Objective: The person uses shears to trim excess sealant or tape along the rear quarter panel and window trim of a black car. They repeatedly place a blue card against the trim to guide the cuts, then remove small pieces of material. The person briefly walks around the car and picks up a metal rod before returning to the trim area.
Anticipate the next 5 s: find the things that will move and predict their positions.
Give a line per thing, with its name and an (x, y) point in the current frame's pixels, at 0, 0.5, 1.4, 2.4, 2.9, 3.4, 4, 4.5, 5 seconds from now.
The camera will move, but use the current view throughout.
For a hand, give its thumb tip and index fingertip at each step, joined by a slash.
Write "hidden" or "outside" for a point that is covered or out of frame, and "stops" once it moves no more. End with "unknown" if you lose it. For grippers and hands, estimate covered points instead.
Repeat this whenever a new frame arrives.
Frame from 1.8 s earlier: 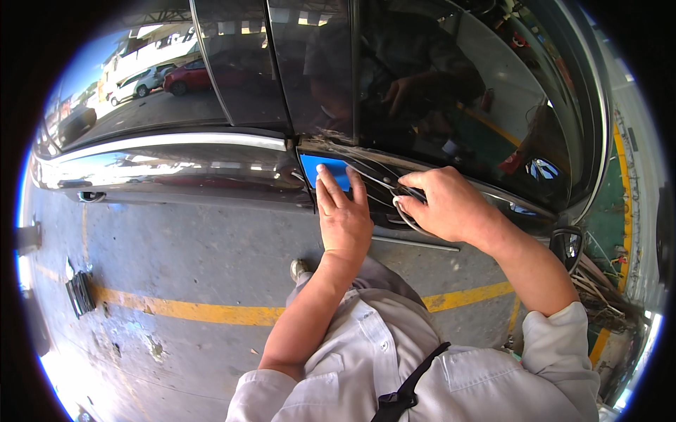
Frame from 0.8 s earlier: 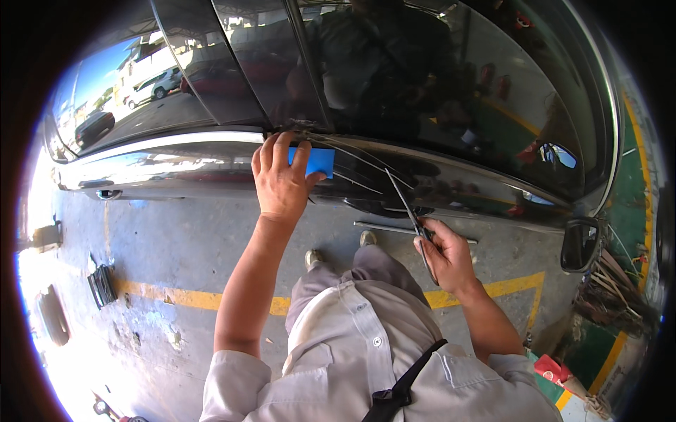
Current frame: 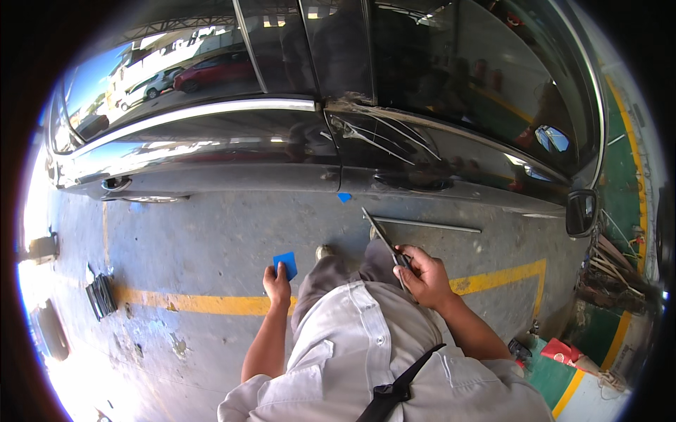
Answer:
metal shears: (395, 254) (416, 232) (380, 123) (409, 141) (403, 144) (432, 168) (500, 159) (401, 102) (393, 112)
blue plastic card: (285, 266) (321, 252) (349, 139) (349, 134) (349, 131) (360, 126) stops
left hand: (280, 261)/(281, 268) (318, 252)/(314, 242) (333, 142)/(321, 138) (349, 149)/(342, 123) (348, 150)/(345, 126) (364, 145)/(356, 125) (376, 140)/(361, 119) (375, 142)/(359, 123) (376, 147)/(362, 128)
right hand: (397, 268)/(399, 248) (398, 252)/(412, 233) (367, 140)/(385, 123) (391, 150)/(414, 139) (393, 162)/(404, 151) (433, 173)/(410, 147) (508, 177)/(481, 169) (376, 107)/(362, 97) (367, 117)/(352, 110)

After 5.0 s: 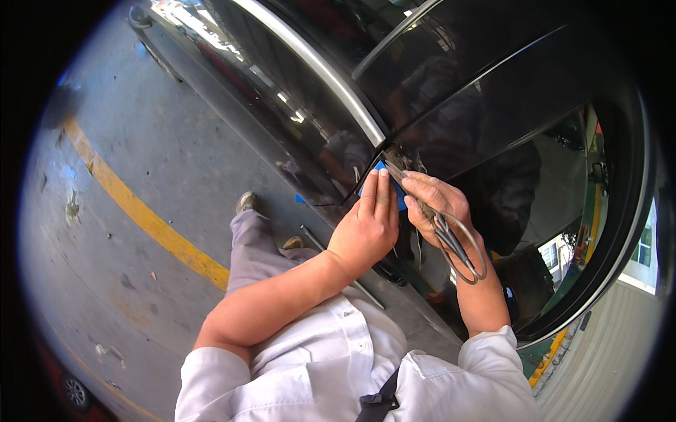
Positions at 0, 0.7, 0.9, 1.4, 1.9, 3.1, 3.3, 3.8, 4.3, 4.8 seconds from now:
metal shears: (435, 218) (402, 241) (399, 240) (414, 240) (436, 233) (438, 175) (446, 176) (433, 182) (430, 187) (420, 190)
blue plastic card: (382, 185) (377, 176) (379, 171) (377, 174) (383, 182) (385, 185) (386, 186) (380, 186) stops
left hand: (382, 216)/(387, 189) (387, 227)/(391, 197) (387, 224)/(392, 196) (388, 222)/(392, 191) (385, 217)/(388, 189) (391, 221)/(396, 192) (390, 220)/(396, 192) (392, 220)/(398, 190) (395, 221)/(403, 190) (397, 221)/(407, 190)
right hand: (408, 196)/(406, 180) (392, 206)/(390, 186) (387, 204)/(386, 185) (396, 202)/(392, 181) (405, 202)/(401, 183) (402, 156)/(403, 152) (405, 155)/(408, 152) (396, 163)/(397, 158) (396, 163)/(398, 158) (389, 166)/(390, 160)

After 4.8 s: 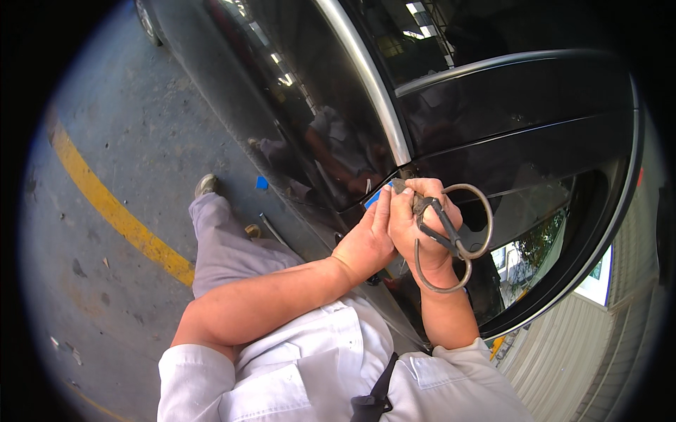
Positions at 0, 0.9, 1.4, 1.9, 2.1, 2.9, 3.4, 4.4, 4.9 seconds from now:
metal shears: (435, 217) (436, 237) (408, 233) (437, 235) (441, 234) (432, 251) (456, 286) (330, 353) (96, 334)
blue plastic card: (375, 196) (384, 190) (378, 188) (379, 185) (382, 186) (381, 184) (391, 194) (200, 217) (46, 222)
left hand: (387, 231)/(403, 203) (388, 229)/(397, 200) (379, 222)/(390, 198) (380, 230)/(398, 200) (381, 224)/(393, 197) (375, 222)/(385, 197) (379, 216)/(390, 190) (207, 223)/(201, 218) (43, 215)/(47, 208)
right hand: (407, 187)/(410, 182) (415, 202)/(419, 193) (396, 192)/(401, 193) (413, 198)/(419, 188) (417, 200)/(421, 192) (411, 215)/(423, 212) (430, 253)/(439, 249) (308, 336)/(310, 334) (70, 307)/(65, 310)

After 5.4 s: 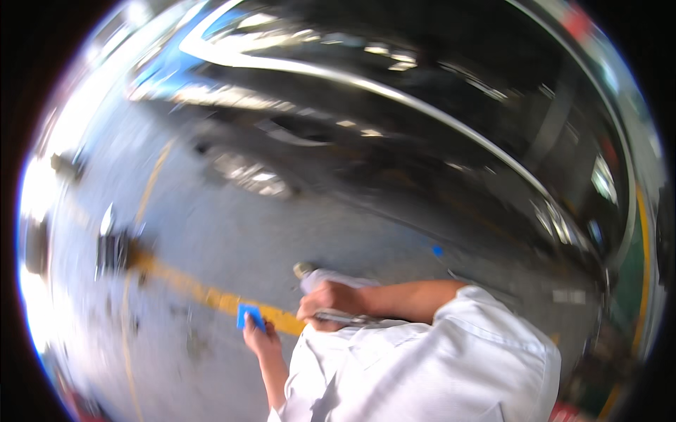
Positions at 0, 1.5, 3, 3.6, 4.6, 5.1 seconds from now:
metal shears: (343, 318) (83, 173) (106, 99) (123, 71) (163, 31) (166, 32)
blue plastic card: (250, 318) (80, 190) (92, 132) (109, 96) (157, 38) (175, 29)
left hand: (243, 313)/(252, 316) (77, 183)/(80, 179) (90, 128)/(92, 129) (107, 92)/(111, 92) (158, 35)/(162, 35) (175, 28)/(177, 30)
right hand: (310, 317)/(308, 316) (78, 181)/(76, 175) (103, 101)/(104, 103) (120, 73)/(120, 77) (160, 32)/(160, 35) (164, 32)/(164, 35)

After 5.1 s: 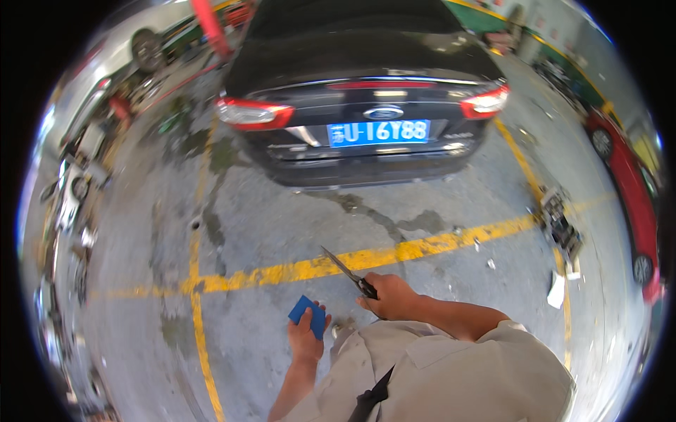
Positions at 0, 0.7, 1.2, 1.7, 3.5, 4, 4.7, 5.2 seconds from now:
metal shears: (361, 285) (438, 213) (445, 158) (358, 47) hidden hidden hidden hidden
blue plastic card: (307, 315) (416, 215) (437, 149) (356, 45) hidden hidden hidden hidden
left hand: (306, 310)/(310, 302) (415, 195)/(420, 202) (444, 144)/(442, 152) (358, 35)/(357, 39) unknown
right hand: (360, 302)/(371, 291) (435, 233)/(437, 229) (457, 165)/(443, 179) (468, 161)/(458, 168) (625, 127)/(622, 120) unknown

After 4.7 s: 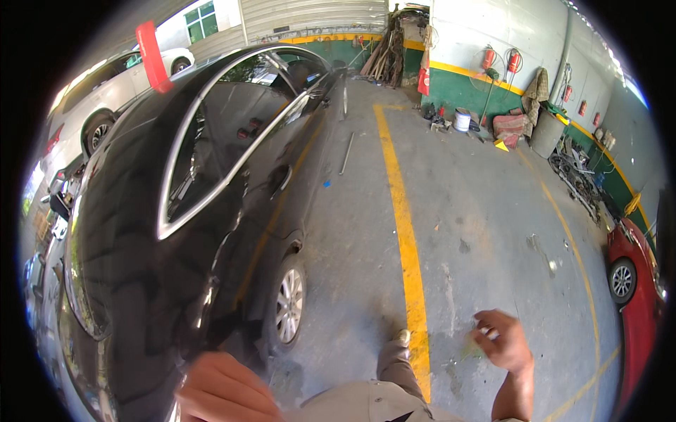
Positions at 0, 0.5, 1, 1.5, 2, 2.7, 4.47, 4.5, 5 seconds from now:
left hand: outside (476, 192)/(481, 205) (401, 90)/(405, 104) (405, 83)/(414, 89) (370, 104)/(360, 101) (358, 111)/(351, 115) (386, 165)/(385, 170) (386, 165)/(385, 170) (354, 149)/(355, 154)
right hand: (473, 336)/(479, 321) (440, 239)/(435, 227) (423, 172)/(424, 174) (421, 145)/(422, 150) (400, 123)/(400, 127) (375, 99)/(376, 102) (369, 95)/(368, 97) stops

